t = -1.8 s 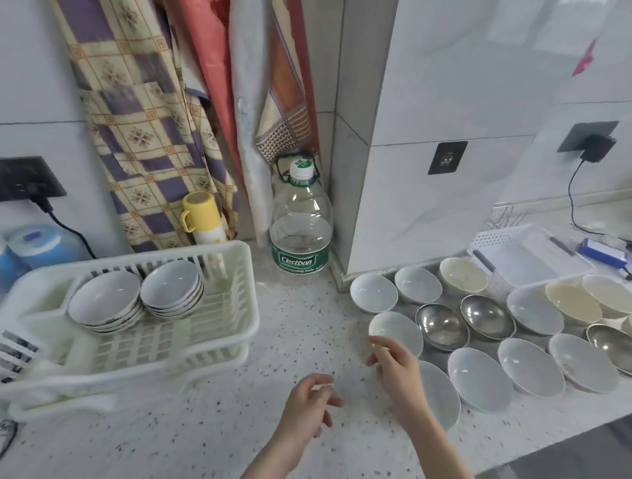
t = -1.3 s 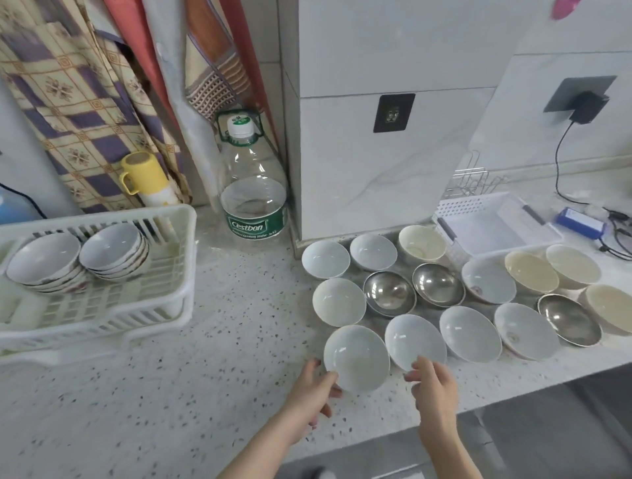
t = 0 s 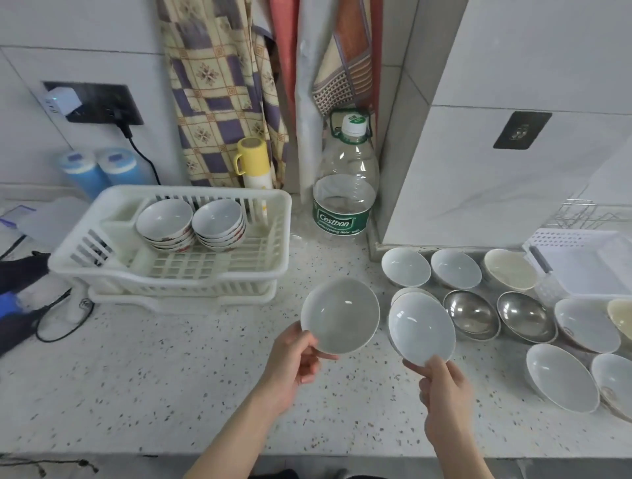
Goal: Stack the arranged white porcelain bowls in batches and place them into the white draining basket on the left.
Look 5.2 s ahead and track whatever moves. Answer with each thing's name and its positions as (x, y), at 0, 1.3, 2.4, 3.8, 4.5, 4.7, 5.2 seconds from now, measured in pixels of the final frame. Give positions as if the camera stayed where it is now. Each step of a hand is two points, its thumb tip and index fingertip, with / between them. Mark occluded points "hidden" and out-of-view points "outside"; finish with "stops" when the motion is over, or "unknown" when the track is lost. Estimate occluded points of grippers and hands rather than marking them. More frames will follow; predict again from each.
white porcelain bowl with red flowers: (341, 315) (97, 199) (106, 205) (174, 257) (180, 260) (183, 261) (185, 261)
white porcelain bowl with red flowers: (422, 329) (171, 259) (187, 265) hidden hidden hidden hidden
left hand: (318, 346)/(325, 327) (91, 228)/(95, 216) (101, 231)/(100, 219) (150, 250)/(154, 256) (158, 271)/(154, 270) (159, 269)/(154, 269) (154, 265)/(155, 267)
right hand: (426, 365)/(422, 361) (198, 253)/(190, 265) (213, 273)/(207, 281) (206, 257)/(202, 268) (210, 266)/(208, 270) (209, 264)/(213, 272) (209, 263)/(217, 269)

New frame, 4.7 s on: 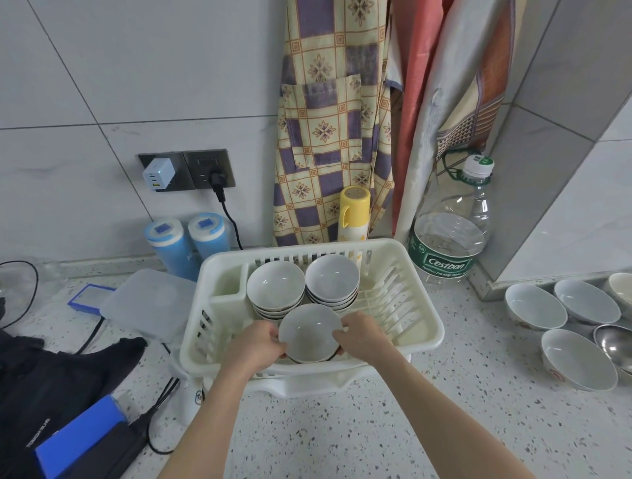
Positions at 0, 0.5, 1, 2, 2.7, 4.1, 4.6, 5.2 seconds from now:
white porcelain bowl: (580, 359) (580, 359) (580, 359) (580, 359) (580, 359) (624, 375) (571, 327) (348, 293)
white porcelain bowl: (536, 306) (536, 306) (536, 306) (536, 306) (536, 306) (509, 330) (417, 310) (237, 292)
left hand: (287, 347)/(281, 347) (278, 341)/(277, 344) (277, 332)/(276, 324) (371, 402)/(385, 391) (517, 348)/(516, 347) (496, 353)/(495, 345) (400, 345)/(407, 340) (226, 325)/(235, 319)
right hand: (341, 333)/(344, 341) (339, 332)/(343, 336) (333, 328)/(341, 337) (491, 345)/(479, 344) (609, 382)/(600, 382) (621, 407)/(606, 399) (555, 352)/(551, 352) (366, 301)/(355, 302)

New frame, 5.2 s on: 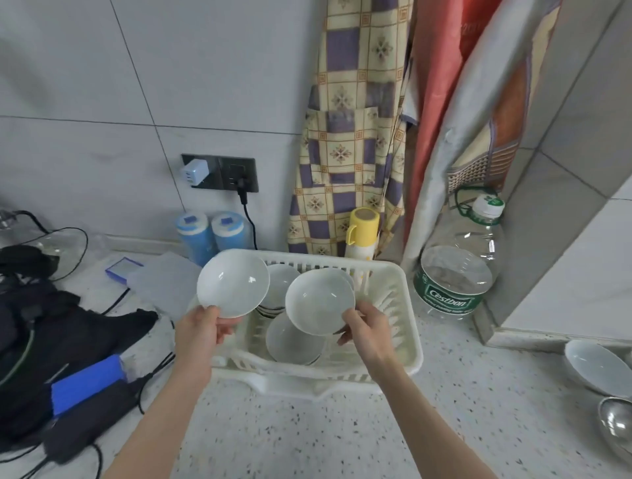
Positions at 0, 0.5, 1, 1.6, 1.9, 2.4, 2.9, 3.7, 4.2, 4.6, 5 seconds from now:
white porcelain bowl: (320, 301) (300, 305) (288, 324) (281, 329) (284, 341) (284, 341) hidden hidden hidden hidden hidden
white porcelain bowl: (233, 283) (237, 274) (244, 280) (251, 286) (263, 298) (279, 325) (296, 324) (298, 333) stops
left hand: (218, 311)/(227, 308) (223, 300)/(230, 296) (225, 302)/(233, 300) (227, 301)/(240, 314) (233, 302)/(244, 318) (253, 315)/(245, 338) (272, 319)/(260, 339) (275, 318)/(268, 305) (266, 314)/(257, 300) (291, 351)/(293, 333) (536, 448)/(553, 450)
right hand: (346, 315)/(338, 315) (335, 321)/(329, 330) (329, 327)/(328, 342) (329, 327)/(327, 341) (325, 323)/(323, 334) (311, 318)/(317, 340) (324, 332)/(322, 317) (325, 334)/(326, 319) (341, 318)/(334, 318) (449, 365)/(442, 366) outside

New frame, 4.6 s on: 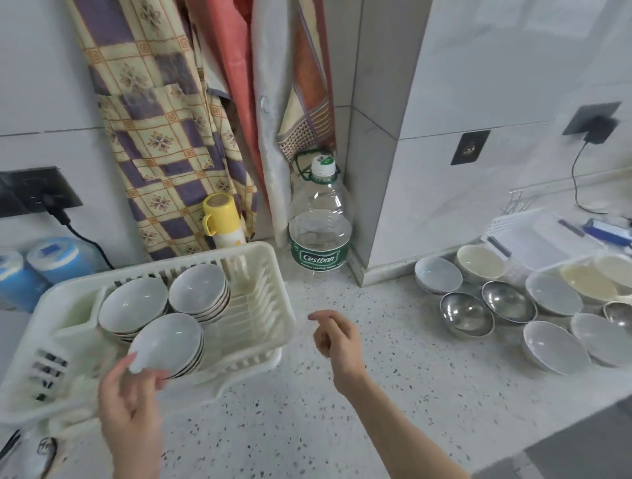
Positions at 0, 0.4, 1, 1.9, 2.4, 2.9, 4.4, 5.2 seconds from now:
white porcelain bowl: (555, 347) (555, 347) (555, 347) (545, 343) (484, 319) (313, 315) (120, 309) (120, 310)
white porcelain bowl with red emblem: (602, 339) (602, 339) (602, 339) (610, 339) (557, 315) (398, 291) (232, 332) (234, 333)
left hand: (153, 371)/(144, 353) (395, 357)/(405, 354) (547, 353)/(517, 356) (532, 357)/(529, 351) (471, 340)/(473, 334) (304, 340)/(308, 336) (100, 333)/(106, 330) (104, 334)/(111, 328)
right hand: (316, 320)/(307, 324) (483, 329)/(478, 326) (613, 372)/(590, 373) (613, 367)/(609, 364) (569, 350)/(570, 350) (420, 314)/(412, 317) (254, 322)/(259, 325) (260, 321)/(267, 326)

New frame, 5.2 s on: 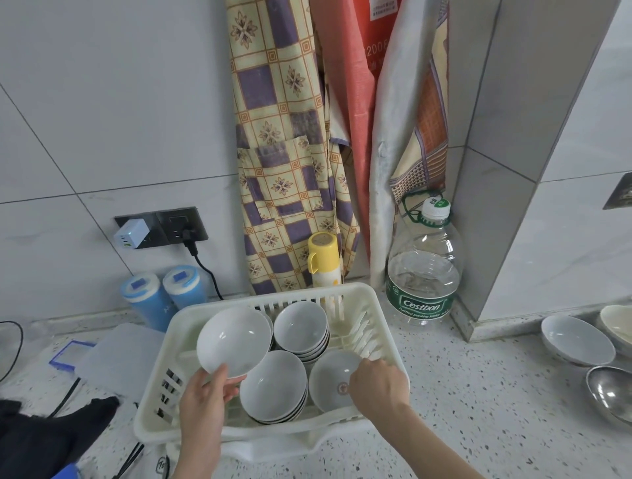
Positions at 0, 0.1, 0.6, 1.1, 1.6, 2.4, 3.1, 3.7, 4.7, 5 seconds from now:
white porcelain bowl: (234, 342) (236, 342) (291, 357) (339, 364) (338, 372) (336, 376) stops
white porcelain bowl: (578, 340) (578, 340) (578, 340) (578, 340) (578, 340) (578, 340) (578, 340) (578, 340) (569, 335) (555, 326)
left hand: (223, 366)/(228, 359) (225, 365)/(231, 358) (276, 377)/(278, 370) (321, 377)/(313, 366) (333, 402)/(321, 377) (332, 400)/(312, 374) (370, 420)/(389, 416) (552, 369)/(558, 366) (556, 354)/(561, 356) (548, 349)/(553, 348)
right hand: (363, 371)/(367, 376) (363, 372)/(367, 380) (358, 348)/(348, 361) (374, 361)/(375, 371) (375, 369)/(374, 377) (368, 372)/(366, 361) (403, 382)/(387, 375) outside outside outside

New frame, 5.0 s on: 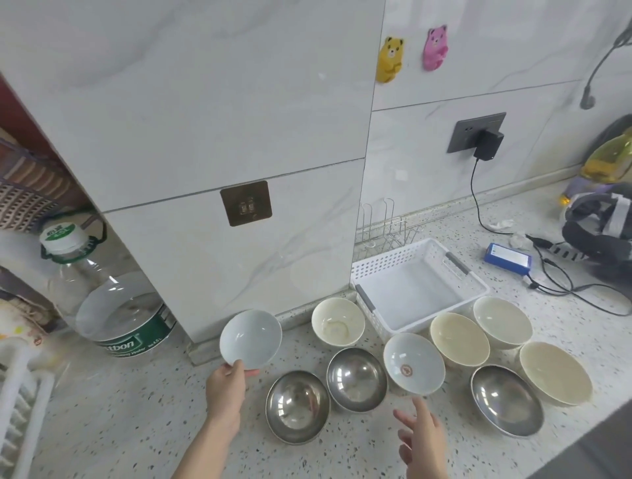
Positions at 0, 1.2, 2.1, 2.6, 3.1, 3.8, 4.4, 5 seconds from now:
white porcelain bowl: (251, 340) (82, 409) outside outside outside outside outside outside
white porcelain bowl with red emblem: (414, 363) (308, 385) outside outside outside outside outside hidden
left hand: (239, 368)/(247, 364) (48, 459)/(69, 450) outside outside outside outside outside outside
right hand: (413, 393)/(414, 402) (300, 431)/(298, 425) outside outside outside outside outside outside

